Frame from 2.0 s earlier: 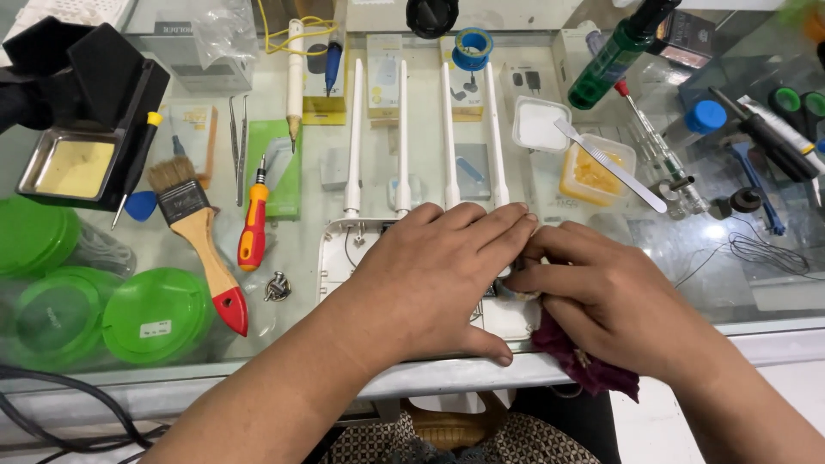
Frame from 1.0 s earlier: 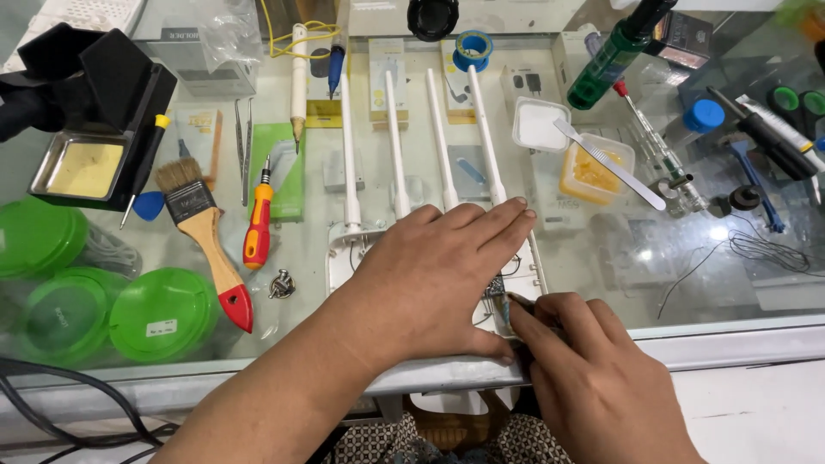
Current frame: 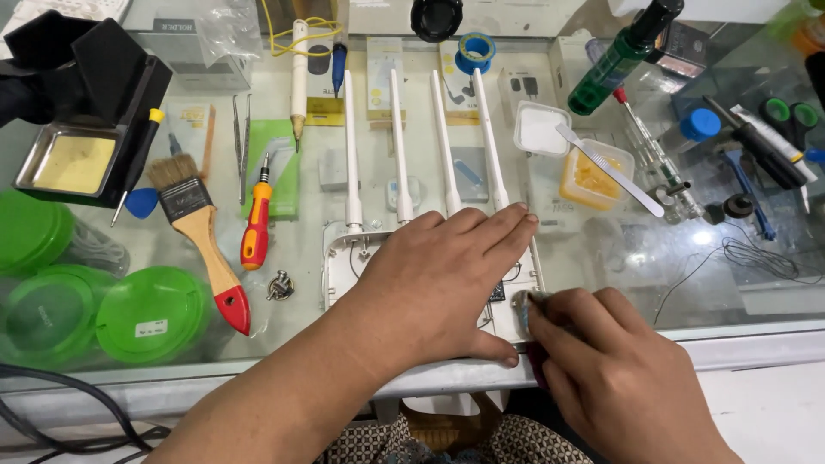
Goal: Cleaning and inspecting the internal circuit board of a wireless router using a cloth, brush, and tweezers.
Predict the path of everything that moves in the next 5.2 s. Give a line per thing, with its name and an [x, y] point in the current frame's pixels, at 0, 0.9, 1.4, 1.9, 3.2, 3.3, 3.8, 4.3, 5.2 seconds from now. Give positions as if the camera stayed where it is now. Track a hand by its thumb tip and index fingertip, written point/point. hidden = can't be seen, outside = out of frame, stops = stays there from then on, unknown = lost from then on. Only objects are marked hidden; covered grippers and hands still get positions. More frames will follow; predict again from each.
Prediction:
maroon and floral patterned cloth: [528, 316] [555, 336] [546, 335] [528, 276] [574, 334] [580, 317] [539, 340] [530, 266] [539, 281]
left hand: [510, 365]/[528, 222] [492, 365]/[512, 207] [495, 357]/[515, 219] [494, 357]/[518, 222] [496, 357]/[524, 222] [496, 359]/[523, 224] [499, 354]/[521, 223] [493, 352]/[524, 210] [500, 357]/[519, 187]
right hand: [546, 351]/[527, 318] [551, 287]/[526, 250] [550, 284]/[523, 265] [536, 297]/[542, 293] [566, 251]/[583, 278] [586, 243]/[590, 261] [531, 309]/[513, 284] [518, 313]/[503, 265] [539, 320]/[514, 278]

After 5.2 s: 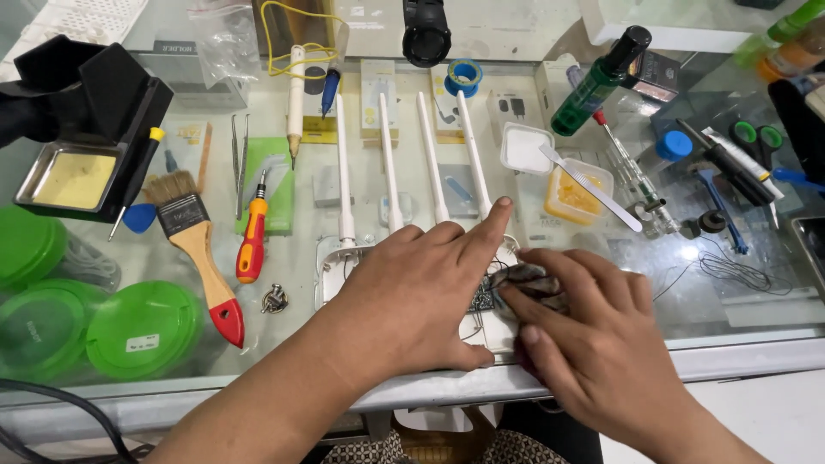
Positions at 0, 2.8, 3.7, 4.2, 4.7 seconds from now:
maroon and floral patterned cloth: [528, 290] [569, 455] [545, 447] outside outside
flat silver metal tweezers: [590, 188] hidden [498, 444] hidden hidden
left hand: [493, 364]/[508, 201] outside/[824, 237] outside/[476, 453] outside outside/[504, 463]
right hand: [528, 328]/[505, 287] outside/[592, 459] outside/[587, 403] outside outside

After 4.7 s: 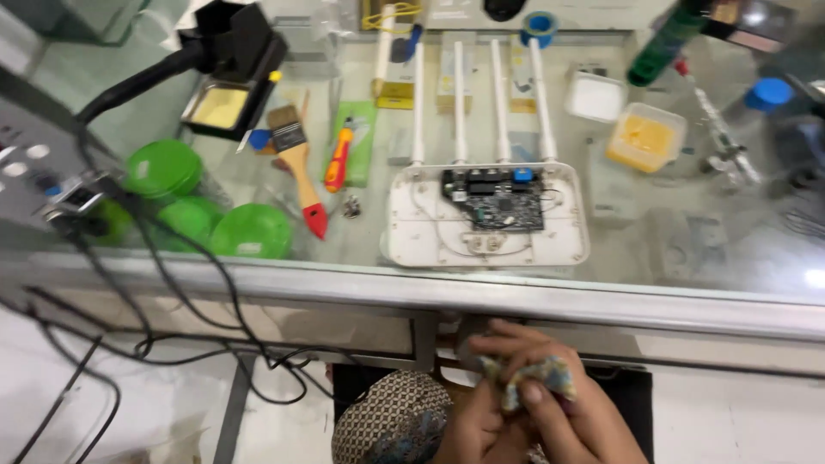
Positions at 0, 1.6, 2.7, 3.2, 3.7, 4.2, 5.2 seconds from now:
maroon and floral patterned cloth: [531, 380] [549, 389] [528, 374] [466, 327] [434, 343] [389, 307] [361, 211]
right hand: [527, 384]/[503, 382] [558, 384]/[556, 379] [525, 371]/[521, 374] [513, 374]/[526, 382] [520, 367]/[526, 365] [551, 342]/[554, 327] [513, 278]/[547, 136]

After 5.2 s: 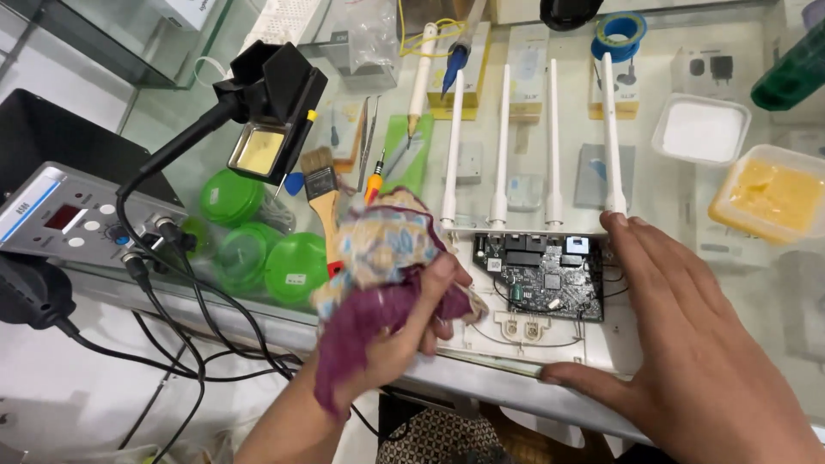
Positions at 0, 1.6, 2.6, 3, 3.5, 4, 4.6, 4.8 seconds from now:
maroon and floral patterned cloth: [380, 284] [388, 304] [488, 348] [493, 351] [376, 400] [449, 313] [502, 345] [499, 341]
opened white router with four antennas: [531, 296] [535, 299] [551, 299] [546, 298] [558, 284] [555, 289] [552, 295] [551, 295]
left hand: [463, 279]/[457, 295] [458, 280]/[455, 274] [505, 332]/[517, 341] [512, 328]/[526, 341] [424, 309]/[439, 318] [476, 324]/[477, 318] [527, 365]/[521, 345] [520, 359]/[513, 351]
right hand: [554, 382]/[609, 213] [551, 376]/[622, 220] [553, 382]/[642, 233] [554, 375]/[634, 230] [561, 360]/[658, 225] [565, 363]/[655, 222] [560, 367]/[650, 225] [558, 366]/[645, 225]

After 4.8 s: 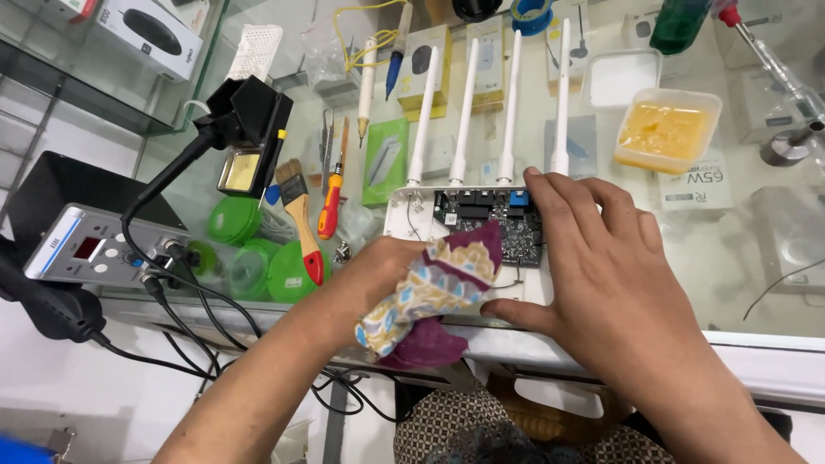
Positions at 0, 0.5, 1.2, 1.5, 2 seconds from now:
maroon and floral patterned cloth: [432, 294] [418, 320] [401, 272] [434, 272] [420, 278]
left hand: [451, 307]/[445, 300] [433, 326]/[461, 280] [423, 256]/[418, 253] [478, 288]/[466, 267] [438, 270]/[448, 254]

